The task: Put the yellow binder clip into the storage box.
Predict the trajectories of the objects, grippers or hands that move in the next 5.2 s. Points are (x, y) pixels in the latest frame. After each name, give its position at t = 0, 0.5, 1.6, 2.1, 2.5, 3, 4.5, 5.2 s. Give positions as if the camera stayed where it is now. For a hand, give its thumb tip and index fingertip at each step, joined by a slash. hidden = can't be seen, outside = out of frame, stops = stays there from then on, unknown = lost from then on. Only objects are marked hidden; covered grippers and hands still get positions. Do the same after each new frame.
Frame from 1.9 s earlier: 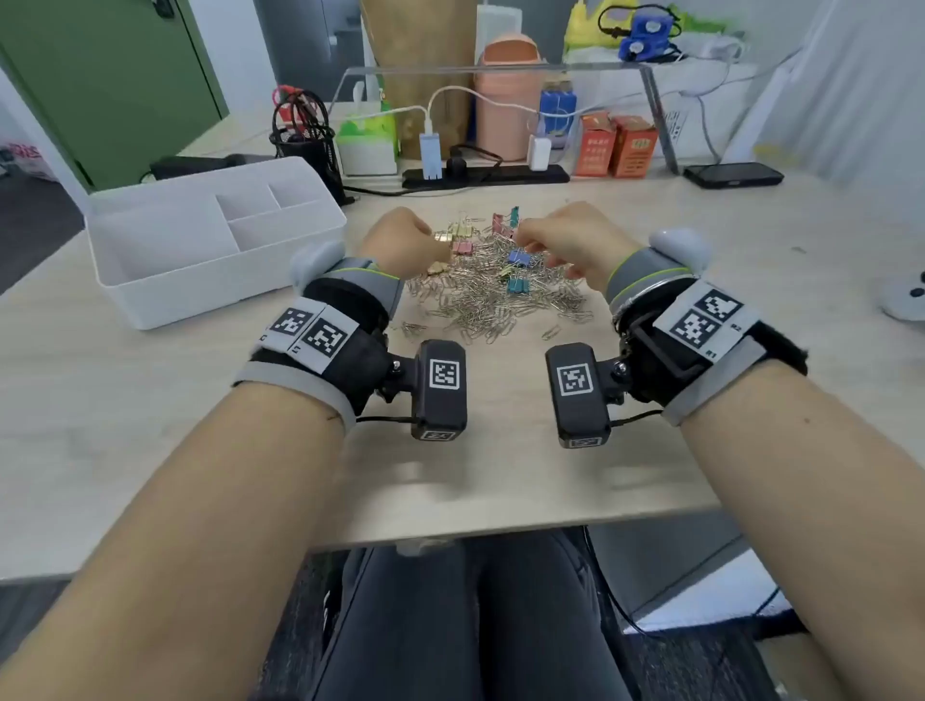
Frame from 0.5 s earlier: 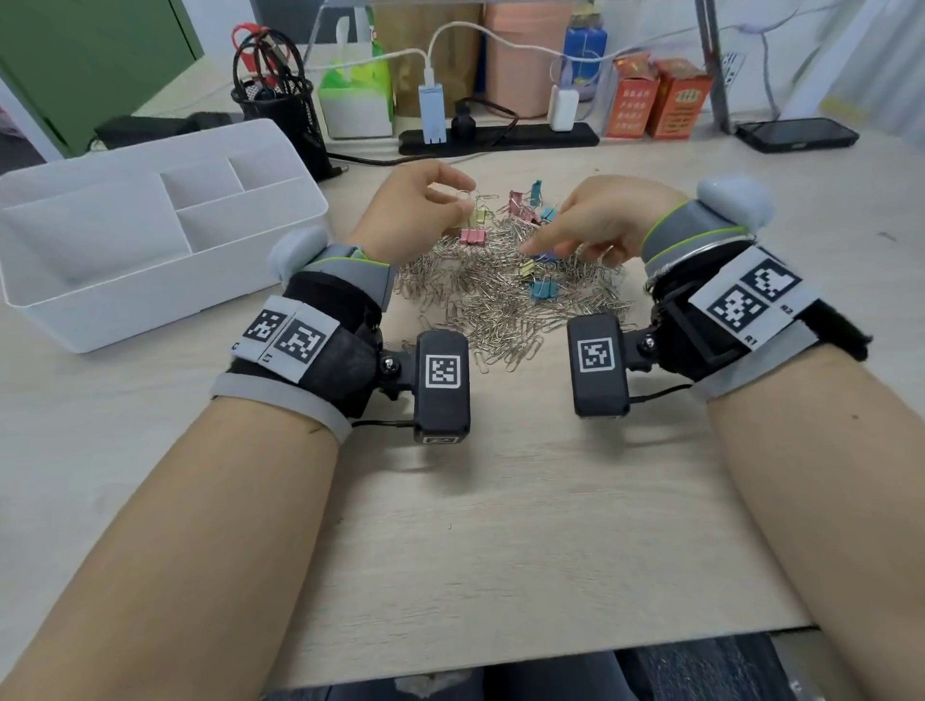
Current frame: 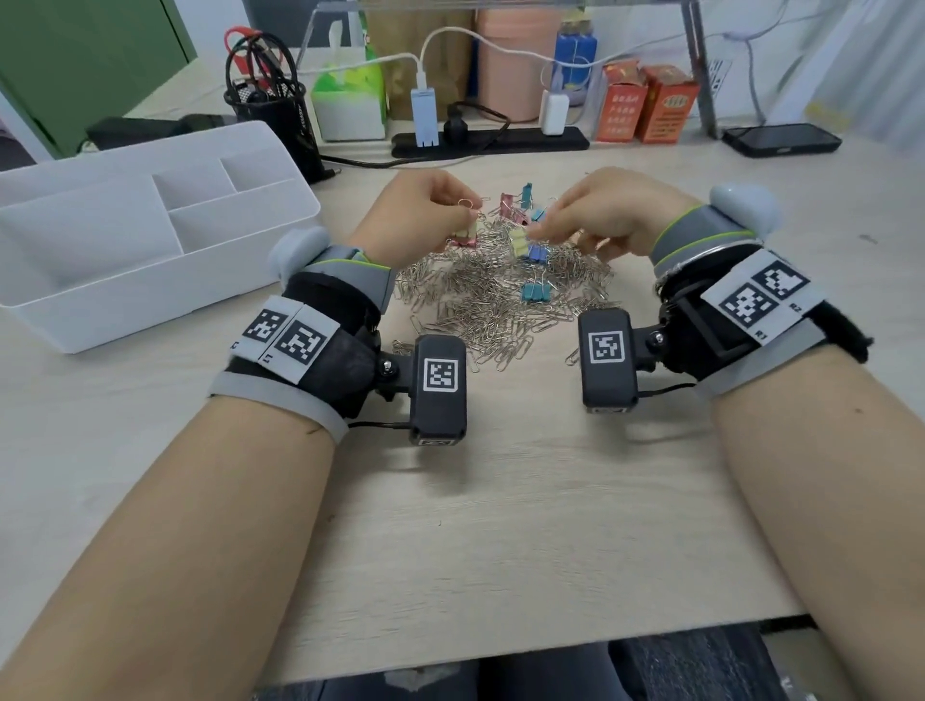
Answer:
yellow binder clip: (519, 241) (503, 208) (539, 238) hidden hidden hidden hidden hidden
yellow binder clip: hidden (584, 244) (584, 244) (584, 244) (579, 229) (574, 211) (425, 191) (401, 189)
left hand: (470, 212)/(481, 208) (485, 200)/(480, 225) (505, 225)/(485, 221) (533, 216)/(521, 203) (514, 213)/(508, 222) (529, 193)/(512, 218) (455, 202)/(451, 190) (444, 194)/(411, 196)
right hand: (525, 239)/(540, 242) (510, 200)/(520, 208) (551, 233)/(548, 216) (539, 215)/(539, 192) (571, 250)/(576, 239) (566, 202)/(572, 201) (439, 179)/(442, 179) (450, 210)/(461, 215)

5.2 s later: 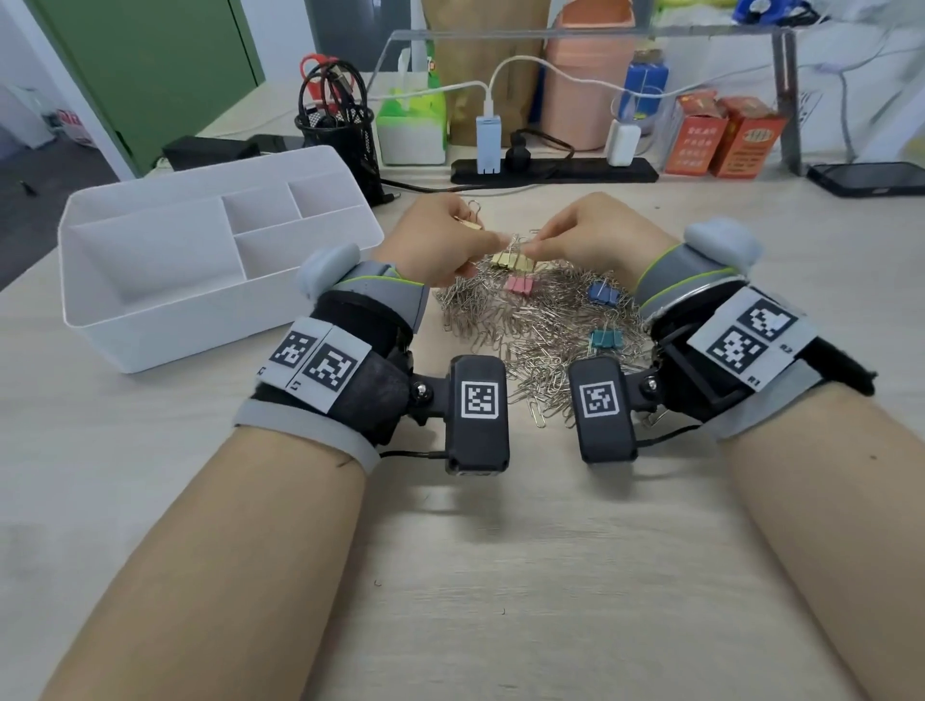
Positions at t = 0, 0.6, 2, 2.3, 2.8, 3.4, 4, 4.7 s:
yellow binder clip: (471, 225) (469, 220) (464, 203) (441, 197) (437, 201) (462, 190) (339, 229) (204, 273)
yellow binder clip: (503, 260) (503, 260) (503, 260) (503, 260) (475, 231) hidden hidden hidden
yellow binder clip: (523, 263) (535, 230) hidden hidden (526, 226) (515, 233) (294, 219) (196, 282)
left hand: (513, 230)/(478, 230) (516, 240)/(482, 229) (517, 218)/(481, 210) (489, 205)/(451, 205) (477, 216)/(441, 213) (504, 206)/(472, 197) (184, 208)/(196, 233) (140, 176)/(158, 215)
right hand: (516, 245)/(526, 250) (541, 217)/(545, 226) (503, 204)/(503, 209) (502, 185)/(509, 207) (518, 212)/(522, 223) (501, 204)/(506, 218) (272, 196)/(297, 206) (183, 243)/(193, 205)

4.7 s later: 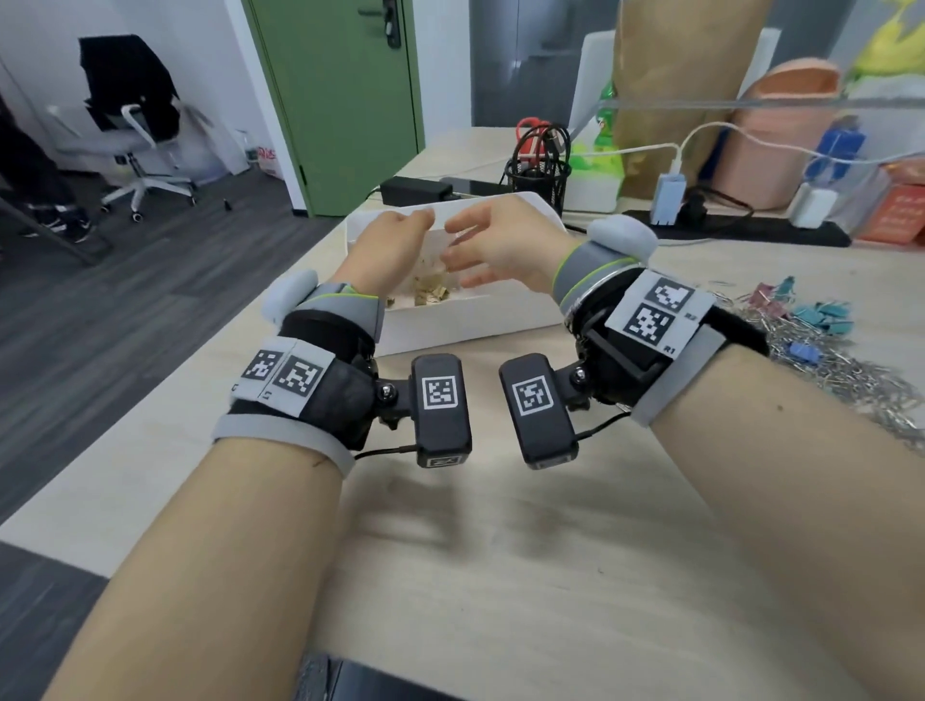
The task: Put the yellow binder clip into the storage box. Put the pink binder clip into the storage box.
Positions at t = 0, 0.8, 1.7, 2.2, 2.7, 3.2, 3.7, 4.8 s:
pink binder clip: (781, 300) (781, 300) (781, 300) (781, 300) (777, 295) (798, 275) (810, 272) (766, 264)
left hand: (427, 209)/(432, 238) (727, 267)/(729, 270) (734, 331)/(719, 340) (768, 256)/(783, 250) (707, 264)/(758, 263) (755, 253)/(761, 264) (750, 243)/(777, 250) (763, 257)/(776, 266)
right hand: (443, 261)/(446, 233) (774, 269)/(777, 286) (858, 322)/(838, 325) (838, 281)/(817, 280) (759, 302)/(762, 305) (806, 280)/(799, 261) (823, 269)/(810, 253) (810, 300)/(798, 295)

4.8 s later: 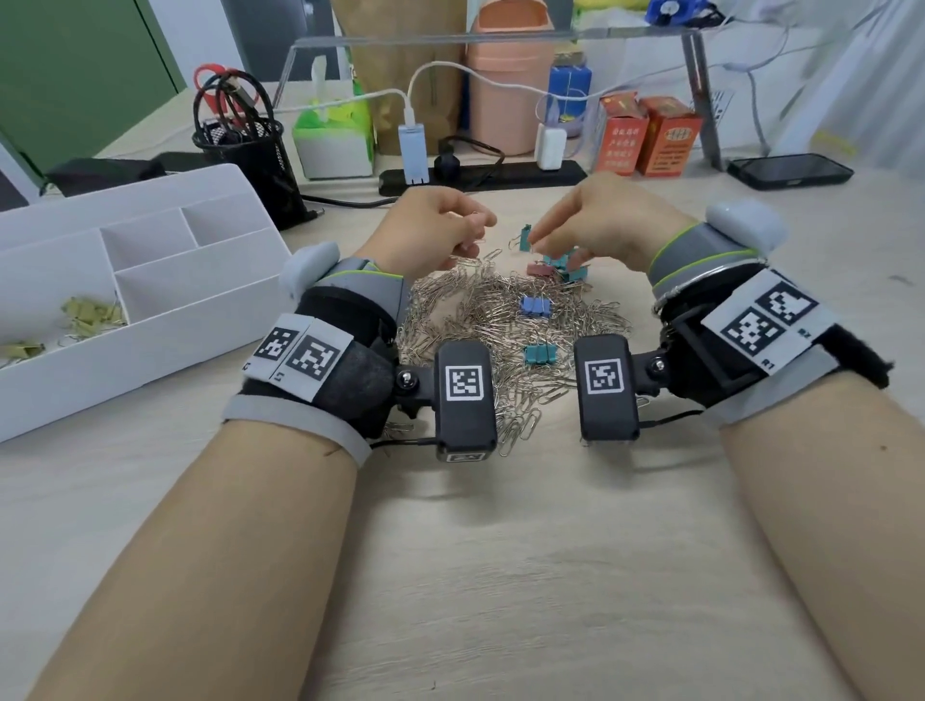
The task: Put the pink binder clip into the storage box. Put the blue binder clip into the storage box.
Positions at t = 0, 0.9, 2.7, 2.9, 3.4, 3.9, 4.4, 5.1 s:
pink binder clip: (539, 270) (521, 222) (188, 209) hidden hidden hidden hidden hidden
teal binder clip: (525, 237) (525, 237) (525, 237) (525, 237) (525, 237) (525, 237) (497, 242) (451, 251)
teal binder clip: (555, 262) (555, 262) (555, 262) (555, 262) (555, 262) (555, 262) (555, 262) (497, 265)
left hand: (482, 212)/(494, 220) (508, 212)/(496, 233) (204, 142)/(215, 166) (216, 128)/(236, 169) (357, 149)/(357, 168) (524, 216)/(527, 229) (527, 247)/(505, 251) (480, 260)/(469, 236)
right hand: (537, 250)/(529, 246) (522, 201)/(513, 200) (244, 219)/(226, 191) (243, 206)/(232, 182) (405, 183)/(410, 180) (535, 234)/(537, 227) (553, 273)/(538, 269) (502, 249)/(502, 238)

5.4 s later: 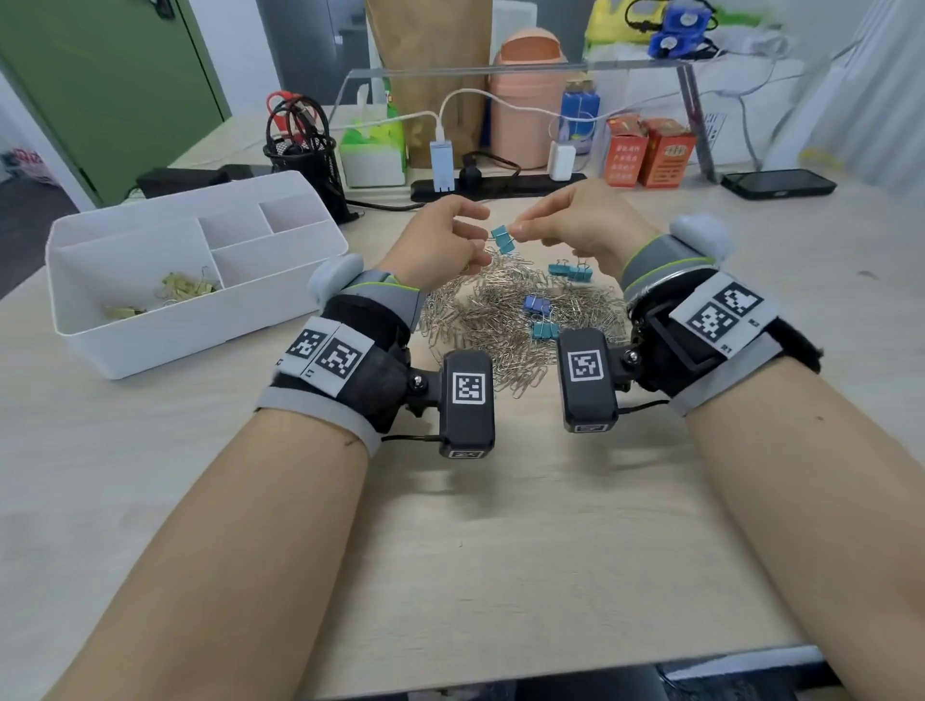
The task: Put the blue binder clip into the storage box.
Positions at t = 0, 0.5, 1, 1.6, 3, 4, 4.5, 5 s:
teal binder clip: (502, 240) (521, 250) (524, 262) hidden hidden hidden hidden hidden
teal binder clip: (580, 273) (580, 273) (566, 259) (548, 240) (513, 264) (513, 267) (504, 258) (498, 260)
teal binder clip: (559, 269) (559, 269) (559, 269) (559, 269) (551, 229) hidden hidden hidden
teal binder clip: (545, 331) (545, 331) (545, 331) (545, 331) (545, 331) (543, 328) (543, 263) (544, 269)
left hand: (476, 241)/(484, 220) (524, 232)/(514, 211) (517, 244)/(533, 243) (531, 240)/(512, 252) (513, 254)/(505, 254) (510, 257)/(501, 260) (503, 246)/(496, 255) (497, 251)/(488, 256)
right hand: (505, 230)/(513, 227) (541, 216)/(542, 239) (573, 284)/(573, 270) (549, 235)/(556, 233) (557, 220)/(546, 206) (528, 317)/(543, 316) (531, 243)/(548, 250) (542, 262)/(559, 252)

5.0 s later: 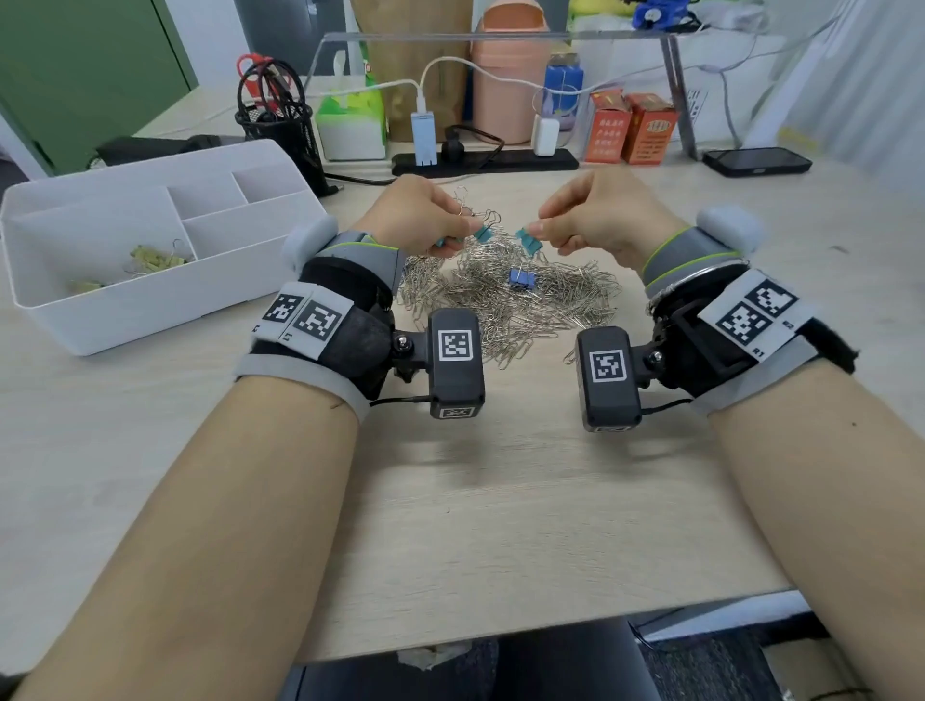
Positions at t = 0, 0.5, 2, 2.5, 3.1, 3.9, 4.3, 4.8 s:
blue binder clip: (522, 278) (522, 278) (522, 278) (522, 278) (522, 278) (495, 244) (483, 246) (464, 215)
teal binder clip: (483, 233) (464, 225) hidden hidden hidden hidden hidden hidden
teal binder clip: (529, 241) (489, 230) (229, 142) hidden hidden hidden hidden hidden
left hand: (482, 223)/(472, 228) (460, 209)/(448, 219) (193, 168)/(231, 162) (200, 173)/(196, 176) (407, 161)/(406, 168) (461, 218)/(458, 224) (466, 254)/(466, 245) (446, 228)/(436, 215)
right hand: (527, 233)/(544, 223) (480, 220)/(481, 219) (243, 152)/(220, 133) (246, 167)/(246, 149) (430, 204)/(430, 198) (486, 232)/(494, 229) (472, 234)/(476, 232) (451, 201)/(461, 202)

